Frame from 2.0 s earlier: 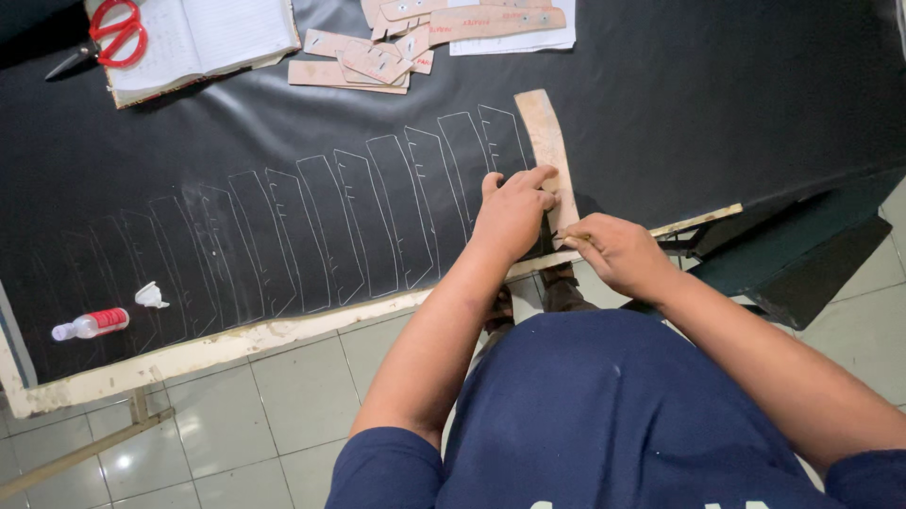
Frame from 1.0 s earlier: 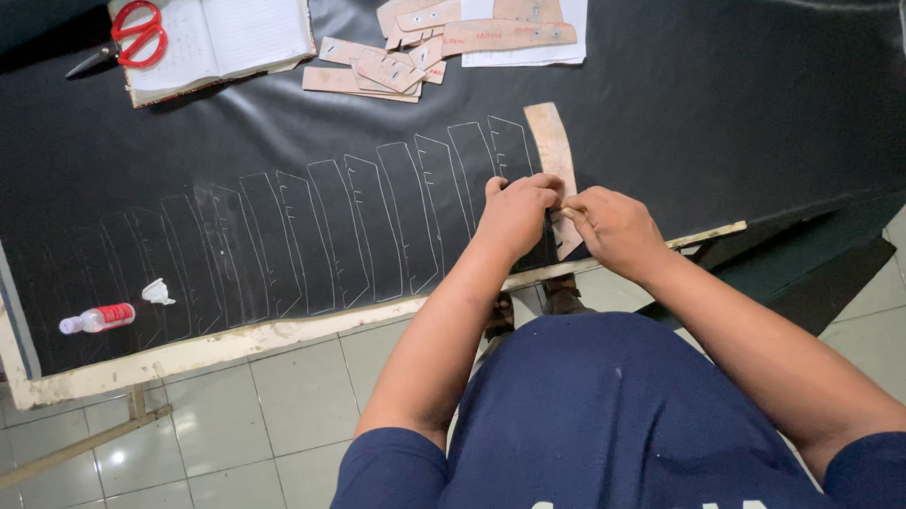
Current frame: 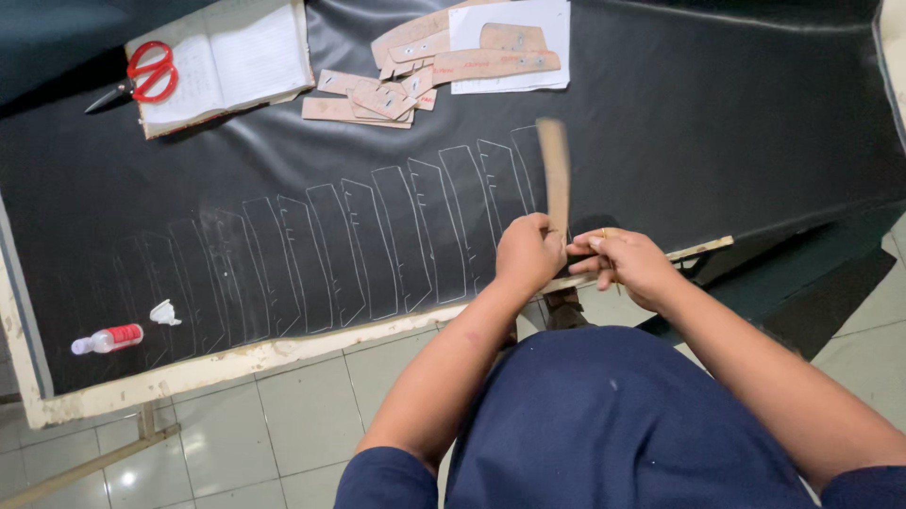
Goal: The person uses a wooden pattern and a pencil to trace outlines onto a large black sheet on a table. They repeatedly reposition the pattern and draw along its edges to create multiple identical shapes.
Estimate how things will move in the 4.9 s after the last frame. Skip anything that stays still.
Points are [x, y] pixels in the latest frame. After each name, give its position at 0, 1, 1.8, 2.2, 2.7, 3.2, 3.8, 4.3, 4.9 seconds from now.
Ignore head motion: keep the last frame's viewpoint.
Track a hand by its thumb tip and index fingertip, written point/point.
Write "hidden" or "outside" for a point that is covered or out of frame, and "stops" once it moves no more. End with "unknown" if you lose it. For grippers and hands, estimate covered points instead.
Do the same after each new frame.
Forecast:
tan notched wooden pattern: [558, 192] [594, 188] [593, 188] [594, 189] [592, 188] [585, 177] [587, 186] [585, 184] [581, 181]
thin yellowish pencil: [600, 236] [636, 224] [633, 226] [629, 225] [613, 170] [576, 204] [574, 150] [567, 131] [562, 111]
left hand: [555, 232]/[552, 221] [589, 238]/[581, 191] [588, 237]/[579, 190] [588, 238]/[580, 190] [601, 242]/[592, 205] [602, 246]/[592, 227] [597, 237]/[595, 222] [591, 235]/[593, 217] [583, 235]/[590, 220]
right hand: [598, 237]/[580, 243] [615, 227]/[618, 207] [613, 230]/[614, 206] [614, 231]/[613, 206] [618, 182]/[614, 179] [578, 204]/[582, 203] [574, 153]/[576, 152] [565, 136]/[569, 133] [559, 111]/[561, 112]

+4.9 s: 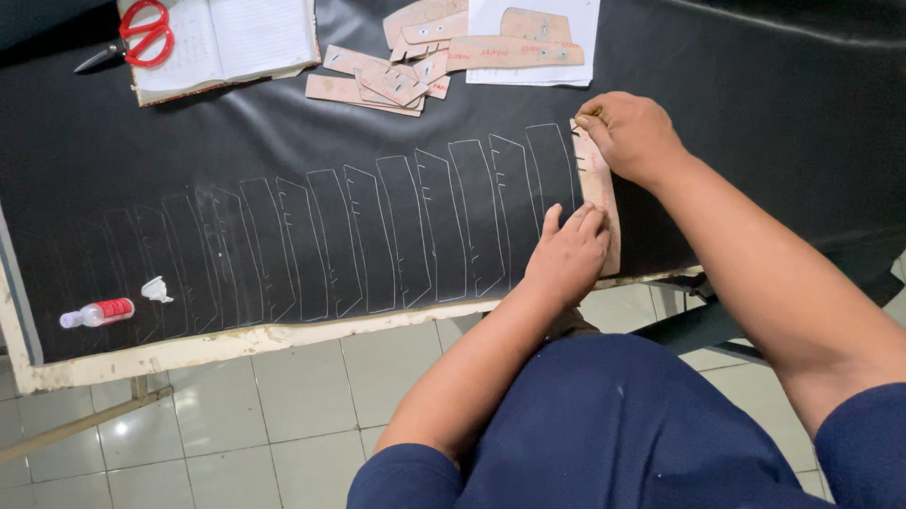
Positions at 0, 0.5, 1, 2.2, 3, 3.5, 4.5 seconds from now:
thin yellowish pencil: [585, 116] [595, 115] [627, 189] [616, 282] [668, 335] [669, 343] [714, 219]
left hand: [594, 249]/[603, 234] [592, 248]/[599, 236] [591, 247]/[602, 234] [577, 238]/[599, 230] [595, 271]/[602, 224] [598, 270]/[609, 223] [611, 229]/[581, 204]
right hand: [582, 116]/[584, 116] [595, 114]/[597, 112] [630, 190]/[630, 184] [611, 287]/[611, 277] [662, 333]/[666, 322] [656, 337]/[656, 338] [698, 237]/[700, 221]

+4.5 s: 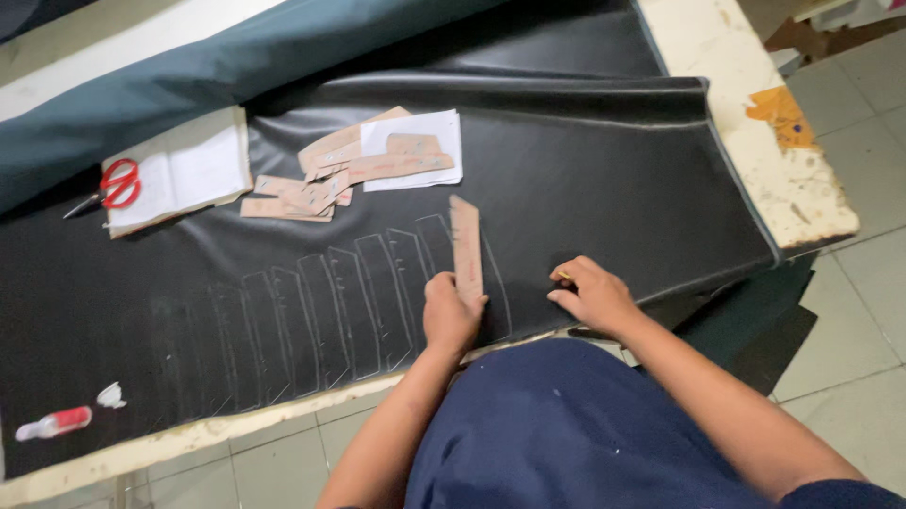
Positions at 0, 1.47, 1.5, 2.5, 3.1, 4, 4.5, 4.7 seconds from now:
tan notched wooden pattern: [469, 260] [506, 262] [507, 262] [505, 262] [503, 250] stops
thin yellowish pencil: [563, 277] [539, 295] [539, 295] [539, 294] [490, 272] [464, 194] [494, 199] [519, 258]
left hand: [481, 295]/[453, 276] [507, 318]/[491, 262] [507, 318]/[491, 262] [503, 318]/[498, 273] [522, 315]/[511, 287] [502, 301]/[508, 292] stops
right hand: [553, 294]/[555, 279] [535, 317]/[524, 279] [535, 317]/[525, 279] [535, 318]/[526, 281] [488, 272]/[493, 270] [462, 196]/[465, 194] [494, 202]/[496, 200] [522, 262]/[522, 257]

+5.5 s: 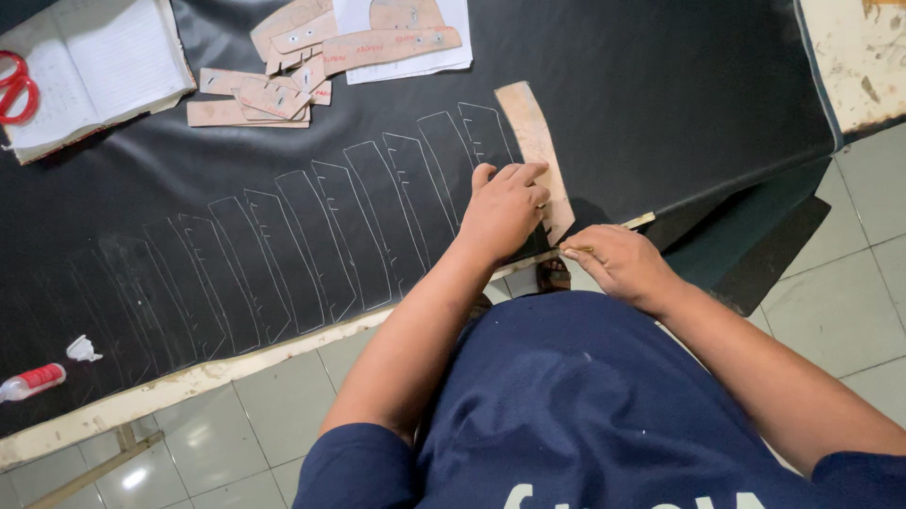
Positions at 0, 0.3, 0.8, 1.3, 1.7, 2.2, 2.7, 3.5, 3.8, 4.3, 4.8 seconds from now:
tan notched wooden pattern: [542, 158] [542, 159] [539, 155] [536, 156] [537, 157] [540, 164] [610, 179] [595, 149] stops
thin yellowish pencil: [569, 250] [571, 245] [565, 224] [553, 206] [548, 194] [594, 189] [663, 200] [635, 181] [636, 181] [635, 183] [622, 163]
left hand: [537, 211]/[541, 203] [533, 205]/[542, 202] [523, 198]/[540, 195] [512, 193]/[536, 188] [518, 188]/[537, 182] [533, 196]/[527, 194] [565, 168]/[566, 164] [589, 202]/[573, 139] [589, 201]/[573, 139] [589, 201]/[574, 140] [591, 199]/[596, 181]
right hand: [571, 255]/[568, 248] [565, 251]/[560, 243] [558, 231]/[557, 224] [555, 210]/[550, 203] [545, 199]/[543, 193] [588, 195]/[572, 197] [649, 177]/[629, 190] [618, 185]/[618, 168] [620, 186]/[617, 166] [619, 188]/[615, 167] [621, 163]/[618, 158]

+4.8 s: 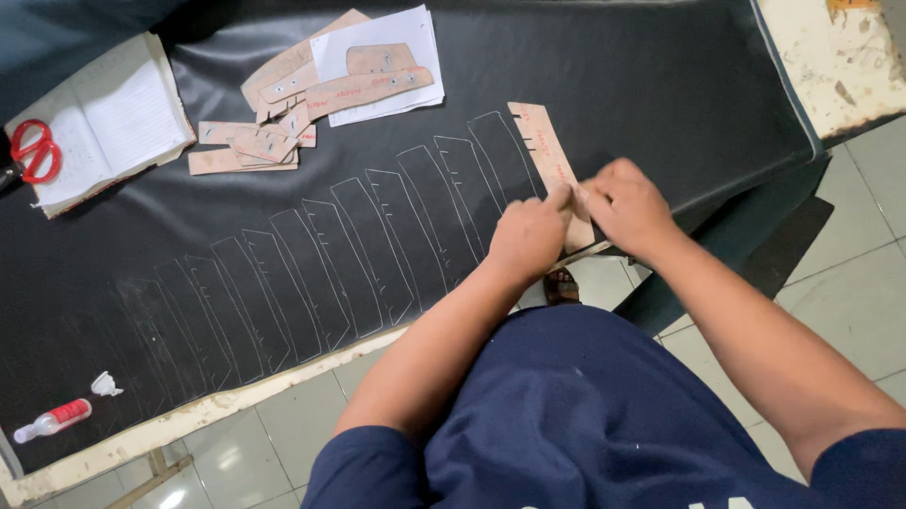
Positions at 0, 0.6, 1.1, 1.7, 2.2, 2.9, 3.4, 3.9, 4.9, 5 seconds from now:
thin yellowish pencil: [583, 188] [537, 181] [524, 133] [510, 109] [503, 95] [548, 109] [605, 238] [598, 255] [590, 198] [605, 207]
left hand: [560, 224]/[564, 205] [560, 237]/[555, 219] [553, 230]/[553, 204] [546, 220]/[553, 206] [544, 219]/[549, 212] [547, 218]/[554, 208] [555, 231]/[558, 209] [552, 230]/[558, 199] [527, 217]/[542, 198] [537, 216]/[537, 201]
right hand: [582, 189]/[579, 183] [533, 184]/[541, 181] [522, 138]/[525, 134] [507, 115]/[512, 112] [497, 97]/[502, 96] [546, 109]/[548, 108] [605, 243]/[604, 238] [591, 261]/[591, 252] [595, 195]/[588, 200] [602, 208]/[590, 218]

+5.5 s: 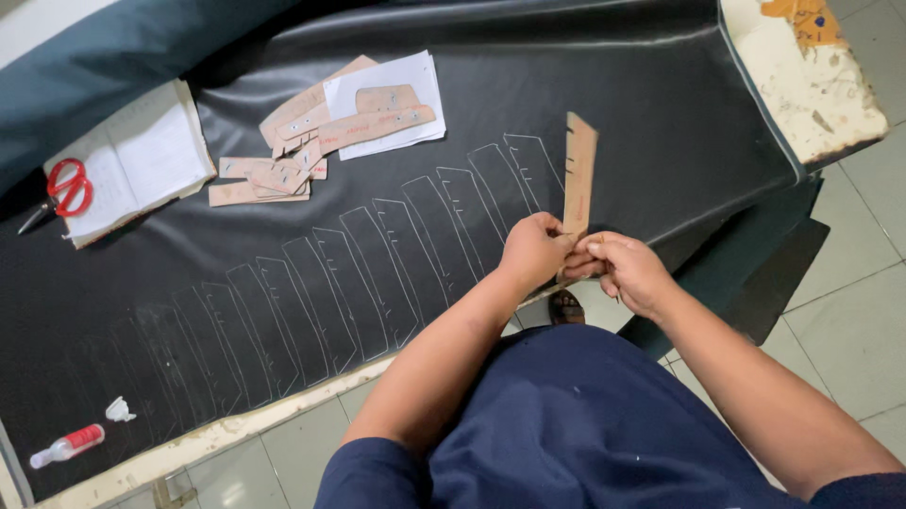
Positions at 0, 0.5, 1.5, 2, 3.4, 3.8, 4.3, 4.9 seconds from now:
tan notched wooden pattern: [578, 189] [602, 175] [594, 175] [593, 177] [589, 176] [588, 175] [583, 170] [579, 169]
thin yellowish pencil: [597, 243] [609, 233] [633, 211] [634, 216] [630, 216] [610, 162] [577, 193] [553, 134]
left hand: [576, 238]/[563, 235] [581, 214]/[571, 159] [599, 237]/[574, 174] [597, 238]/[573, 174] [596, 239]/[590, 193] [593, 239]/[599, 197] [598, 250]/[586, 212] [599, 241]/[599, 203]
right hand: [598, 246]/[580, 251] [625, 214]/[628, 213] [620, 221]/[618, 199] [618, 225]/[616, 202] [616, 222]/[615, 202] [615, 172]/[617, 166] [578, 191]/[584, 192] [552, 139]/[558, 136]

